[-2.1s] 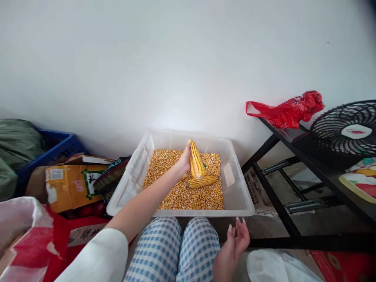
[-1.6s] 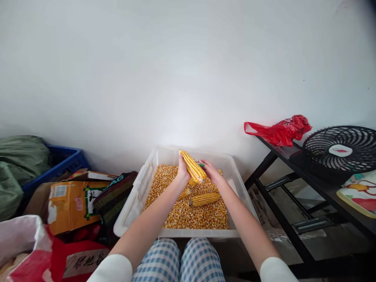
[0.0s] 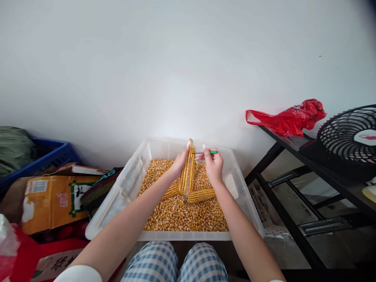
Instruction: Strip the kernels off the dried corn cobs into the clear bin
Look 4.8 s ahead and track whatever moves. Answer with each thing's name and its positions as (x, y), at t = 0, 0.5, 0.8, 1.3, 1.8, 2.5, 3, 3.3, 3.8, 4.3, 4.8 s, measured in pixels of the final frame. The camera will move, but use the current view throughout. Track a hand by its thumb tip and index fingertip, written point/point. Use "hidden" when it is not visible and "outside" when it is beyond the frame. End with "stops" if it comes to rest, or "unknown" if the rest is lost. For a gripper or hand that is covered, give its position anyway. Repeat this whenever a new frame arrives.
dried yellow corn cob: (188, 170) (186, 170) (184, 171) (182, 164) (181, 165) (180, 167) (182, 161) (178, 165) (180, 167) (179, 168) (178, 161)
small green-handled screwdriver: (209, 153) (204, 156) (203, 156) (206, 154) (205, 154) (204, 155) (200, 156) (205, 154) stops
left hand: (188, 147)/(195, 158) (188, 147)/(194, 154) (189, 150)/(193, 154) (193, 155)/(191, 157) unknown
right hand: (206, 150)/(205, 153) (200, 154)/(199, 155) (199, 155)/(197, 156) (203, 151)/(201, 156) (204, 150)/(201, 153) (201, 152)/(198, 155) (196, 155)/(193, 158) (203, 151)/(199, 154) (205, 151)/(201, 152) (203, 153)/(198, 155) (203, 150)/(198, 155)

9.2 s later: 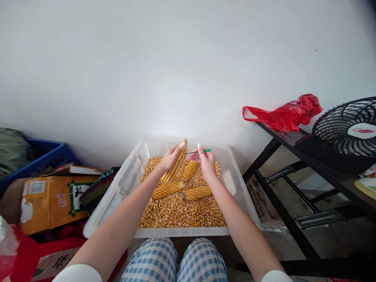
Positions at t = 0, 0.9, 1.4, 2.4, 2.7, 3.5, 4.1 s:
dried yellow corn cob: (175, 164) (180, 157) (180, 166) (185, 175) (185, 176) (184, 175) (183, 170)
left hand: (182, 147)/(184, 155) (188, 156)/(184, 160) (178, 144)/(191, 155) unknown
right hand: (201, 147)/(194, 151) (194, 150)/(191, 157) (195, 149)/(192, 153) (192, 153)/(193, 156) (192, 152)/(193, 155) (194, 152)/(193, 155) (209, 144)/(203, 149)

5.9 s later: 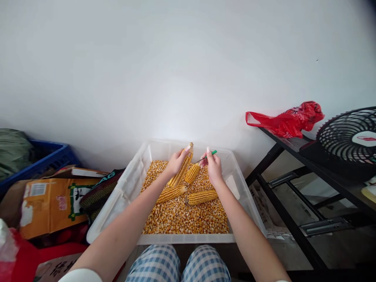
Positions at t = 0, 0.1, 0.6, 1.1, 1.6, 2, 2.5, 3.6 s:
dried yellow corn cob: (181, 168) (182, 169) (189, 175) (190, 175) (189, 173) (187, 173) (186, 170) (180, 161)
small green-handled screwdriver: (209, 155) (207, 155) (202, 157) (200, 157) (199, 158) (198, 158) (196, 158) (193, 161)
right hand: (208, 151)/(202, 158) (208, 151)/(202, 156) (191, 159)/(195, 158) (194, 158)/(194, 160) (188, 163)/(193, 160) (189, 164)/(192, 160) (186, 169)/(188, 160) (181, 173)/(186, 160)

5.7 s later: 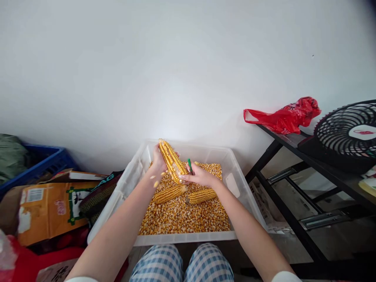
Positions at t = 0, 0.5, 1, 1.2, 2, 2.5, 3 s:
dried yellow corn cob: (173, 162) (173, 162) (173, 162) (175, 170) (172, 186) stops
small green-handled screwdriver: (190, 166) (189, 168) (192, 191) (192, 191) hidden hidden hidden
right hand: (182, 177)/(185, 172) (182, 180)/(181, 171) (192, 170)/(195, 165) (197, 162)/(194, 159) outside outside outside

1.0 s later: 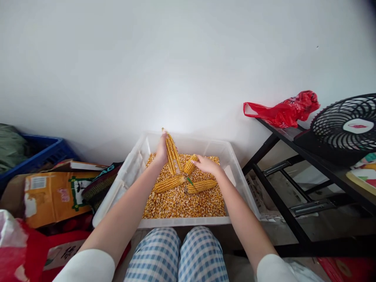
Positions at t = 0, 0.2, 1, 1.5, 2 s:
dried yellow corn cob: (172, 154) (174, 162) (171, 176) stops
left hand: (166, 137)/(172, 140) (181, 149)/(180, 149) (176, 231)/(185, 239) outside unknown
right hand: (191, 161)/(194, 157) (195, 154)/(193, 151) (204, 275)/(195, 268) outside/(175, 281) outside

